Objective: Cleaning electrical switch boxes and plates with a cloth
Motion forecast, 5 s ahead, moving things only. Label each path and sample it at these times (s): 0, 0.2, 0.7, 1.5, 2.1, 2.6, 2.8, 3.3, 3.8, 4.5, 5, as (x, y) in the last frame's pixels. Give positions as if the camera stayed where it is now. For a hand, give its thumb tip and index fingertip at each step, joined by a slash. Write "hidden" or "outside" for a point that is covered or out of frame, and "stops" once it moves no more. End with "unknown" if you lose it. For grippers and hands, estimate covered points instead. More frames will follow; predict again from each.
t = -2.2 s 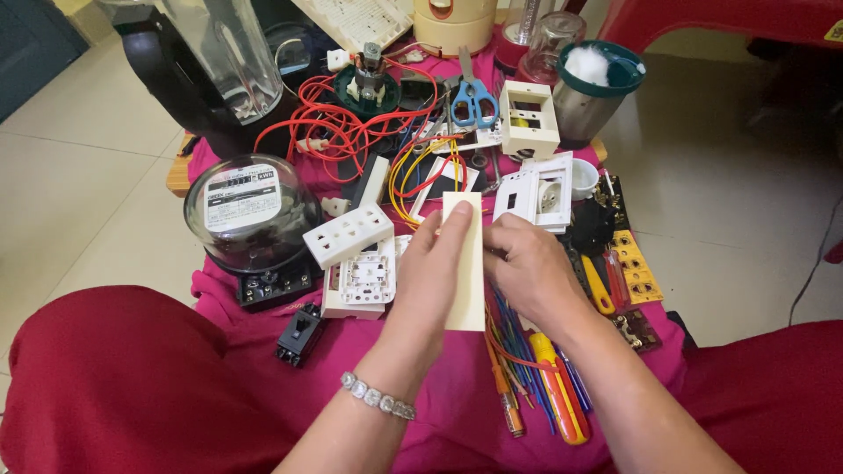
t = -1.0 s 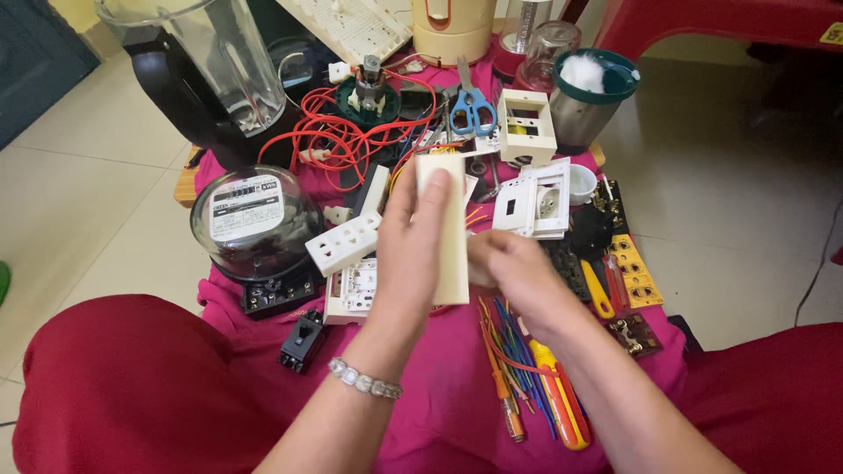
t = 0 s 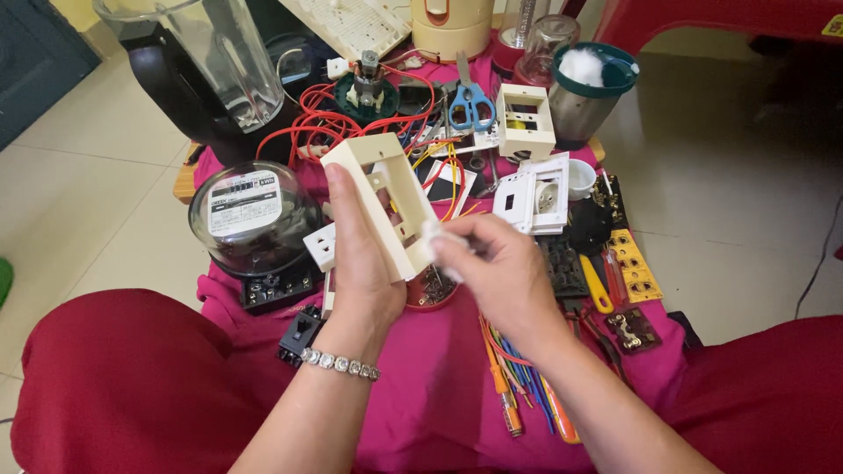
cream plastic switch box: (383, 207) (382, 207) (434, 231) (412, 244) (458, 279) (459, 274) (483, 283) (465, 263) (411, 232) (416, 247) (453, 290)
small white cotton wad: (444, 246) (437, 247) (449, 237) (420, 268) (455, 239) (470, 229) (479, 223) (488, 232) (437, 271) (421, 274) (457, 237)
left hand: (317, 164)/(391, 165) (313, 164)/(387, 169) (406, 169)/(425, 186) (359, 186)/(406, 209) (423, 225)/(458, 243) (417, 226)/(453, 240) (440, 233)/(475, 249) (426, 215)/(461, 231) (372, 195)/(412, 214) (393, 199)/(417, 222) (431, 225)/(455, 259)
right hand: (436, 249)/(435, 238) (432, 254)/(431, 245) (440, 245)/(442, 222) (412, 280)/(408, 261) (456, 225)/(447, 210) (452, 232)/(456, 186) (468, 226)/(466, 203) (465, 231)/(462, 216) (417, 271)/(408, 255) (407, 283)/(399, 267) (446, 242)/(443, 228)

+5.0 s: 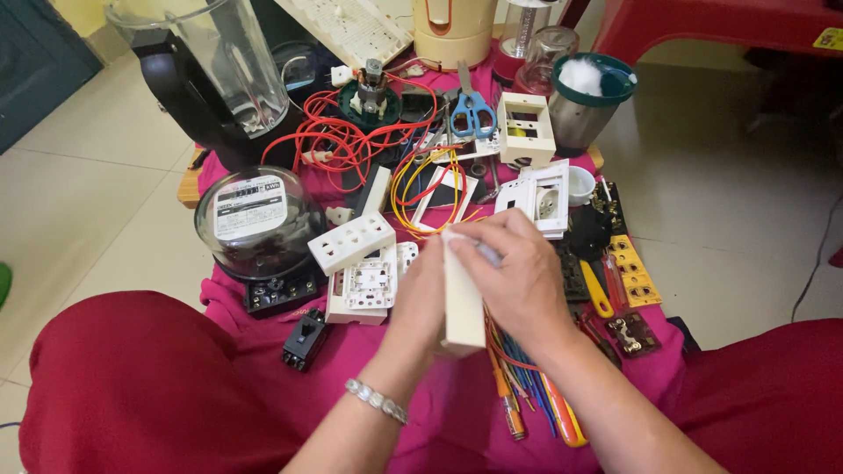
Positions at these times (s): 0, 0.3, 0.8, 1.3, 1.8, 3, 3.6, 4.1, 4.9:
cream plastic switch box: (462, 292) (414, 245) (482, 294) (472, 264) (489, 262) (490, 263) (461, 289) (450, 289) (451, 288)
small white cotton wad: (466, 241) (424, 283) (512, 209) (500, 233) (498, 218) (497, 223) (478, 235) (464, 246) (460, 243)
left hand: (443, 228)/(464, 263) (392, 196)/(410, 221) (493, 239)/(446, 233) (504, 276)/(454, 208) (520, 303)/(477, 222) (516, 313)/(481, 209) (504, 279)/(468, 220) (495, 279)/(457, 230) (483, 266)/(458, 227)
right hand: (456, 246)/(453, 232) (412, 290)/(403, 276) (511, 205)/(510, 197) (479, 234)/(478, 222) (488, 219)/(489, 210) (494, 226)/(493, 217) (486, 238)/(484, 233) (475, 249)/(470, 243) (471, 242)/(464, 236)

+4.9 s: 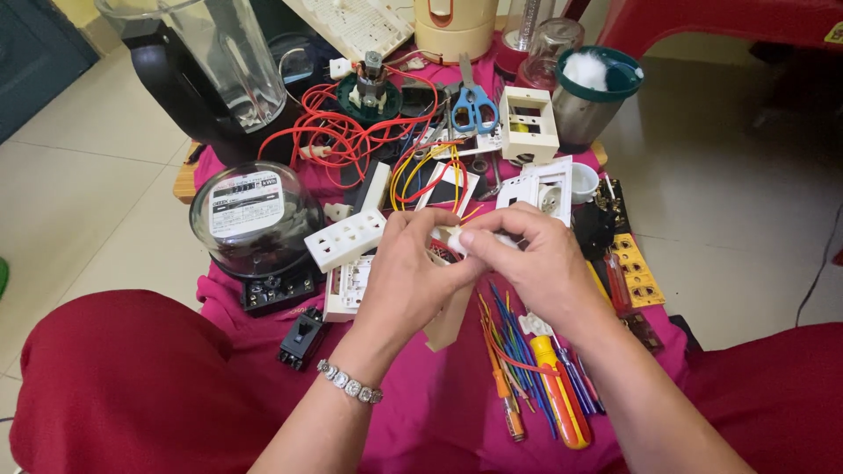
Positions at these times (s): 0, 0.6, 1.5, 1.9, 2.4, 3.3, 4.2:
cream plastic switch box: (450, 287) (479, 305) (435, 293) (412, 271) (446, 271) (455, 279) (463, 294)
small white cotton wad: (460, 241) (493, 247) (434, 262) (419, 281) (484, 226) (459, 239) (477, 230)
left hand: (484, 265)/(458, 225) (456, 205)/(466, 234) (404, 200)/(427, 236) (387, 188)/(407, 227) (408, 179)/(429, 218) (435, 194)/(432, 222) (426, 221)/(469, 243)
right hand: (471, 240)/(464, 234) (461, 242)/(459, 226) (431, 274)/(419, 256) (415, 292)/(402, 273) (482, 218)/(479, 203) (456, 249)/(449, 232) (474, 220)/(473, 207)

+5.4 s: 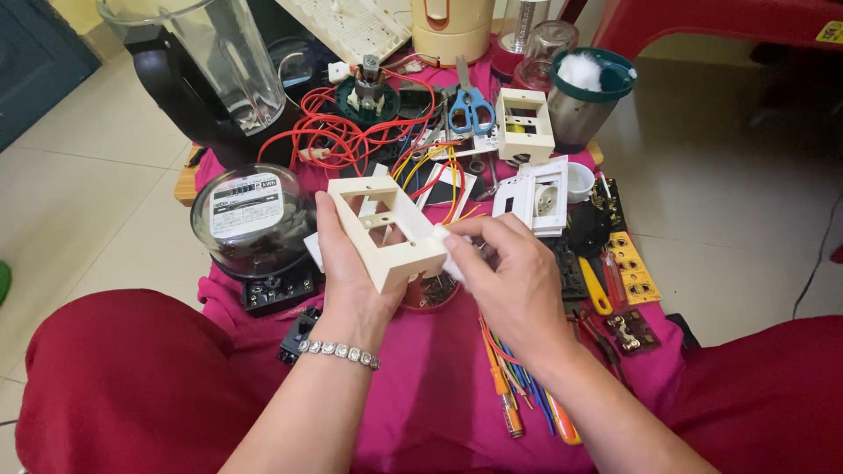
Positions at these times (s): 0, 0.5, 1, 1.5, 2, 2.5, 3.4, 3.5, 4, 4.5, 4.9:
cream plastic switch box: (386, 233) (423, 247) (428, 247) (443, 263) (421, 249) (441, 226) (442, 188) (446, 185) (474, 191) (451, 211) (423, 208)
small white cotton wad: (449, 250) (455, 243) (467, 246) (464, 253) (462, 260) (490, 218) (492, 245) (491, 244) (510, 235) (491, 230) (487, 247)
left hand: (316, 192)/(355, 189) (357, 194)/(400, 197) (394, 180)/(422, 191) (414, 185)/(438, 213) (382, 179)/(404, 203) (380, 170)/(383, 209) (437, 207)/(395, 159) (434, 209)/(398, 159) (452, 220)/(447, 161) (402, 186)/(412, 178) (416, 217)/(407, 195)
right hand: (457, 246)/(448, 235) (460, 234)/(455, 227) (453, 252)/(446, 232) (454, 258)/(450, 249) (468, 256)/(460, 247) (491, 207)/(494, 196) (487, 222)/(483, 232) (490, 222)/(488, 228) (518, 209)/(505, 214) (482, 223)/(480, 204) (487, 233)/(477, 217)

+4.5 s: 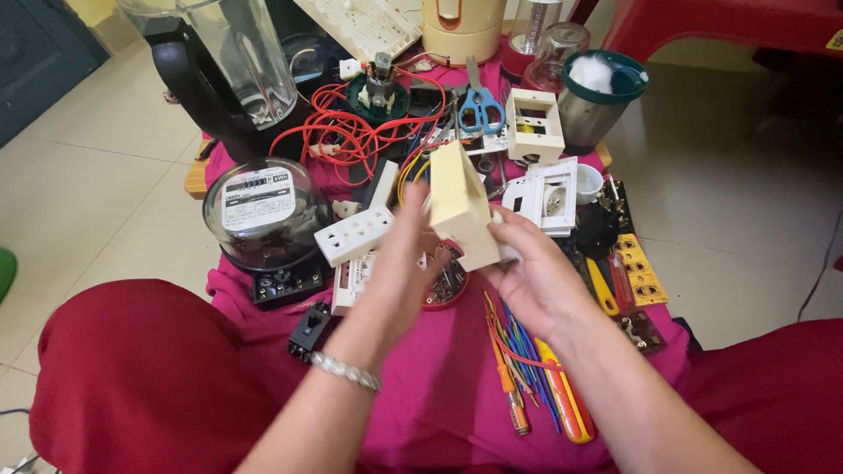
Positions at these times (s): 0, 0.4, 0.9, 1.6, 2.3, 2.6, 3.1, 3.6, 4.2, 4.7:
cream plastic switch box: (461, 207) (433, 203) (461, 211) (488, 216) (499, 228) (519, 235) (514, 219) (484, 221) (511, 234) (479, 228)
small white cotton wad: (499, 226) (495, 244) hidden hidden hidden hidden hidden hidden hidden hidden
left hand: (414, 180)/(422, 173) (428, 211)/(416, 191) (452, 230)/(428, 197) (478, 252)/(438, 201) (502, 265)/(461, 210) (534, 274)/(489, 212) (533, 258)/(476, 197) (502, 256)/(446, 197) (516, 275)/(486, 216) (492, 264)/(439, 211)
right hand: (492, 219)/(488, 201) (495, 230)/(486, 214) (478, 241)/(484, 207) (485, 249)/(492, 248) (494, 250)/(500, 254) (523, 260)/(524, 268) (515, 263)/(523, 259) (484, 265)/(494, 279) (503, 261)/(506, 223) (478, 273)/(477, 273)

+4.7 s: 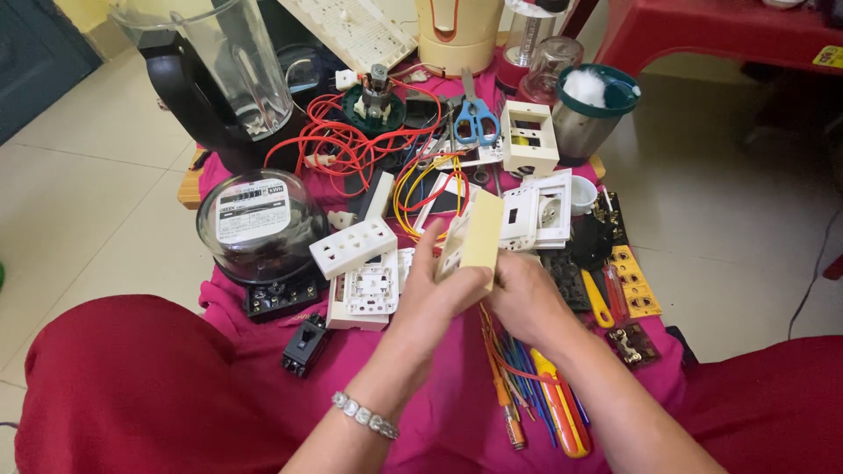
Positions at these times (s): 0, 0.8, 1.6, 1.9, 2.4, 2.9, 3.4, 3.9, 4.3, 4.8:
cream plastic switch box: (476, 238) (490, 251) (507, 277) (501, 266) (502, 276) (497, 271) (506, 276) (507, 273) (491, 233) (507, 257)
left hand: (489, 275)/(436, 221) (482, 282)/(456, 215) (492, 313)/(475, 230) (485, 306)/(466, 228) (468, 312)/(476, 232) (474, 303)/(484, 232) (484, 308)/(489, 232) (464, 305)/(477, 234) (459, 272)/(469, 208) (472, 257)/(468, 212)
right hand: (474, 282)/(474, 282) (470, 279)/(481, 290) (482, 291)/(481, 295) (470, 284)/(467, 293) (467, 289)/(462, 306) (457, 291)/(460, 305) (461, 292)/(461, 296) (477, 291)/(471, 296) (483, 255)/(494, 266) (459, 272)/(467, 283)

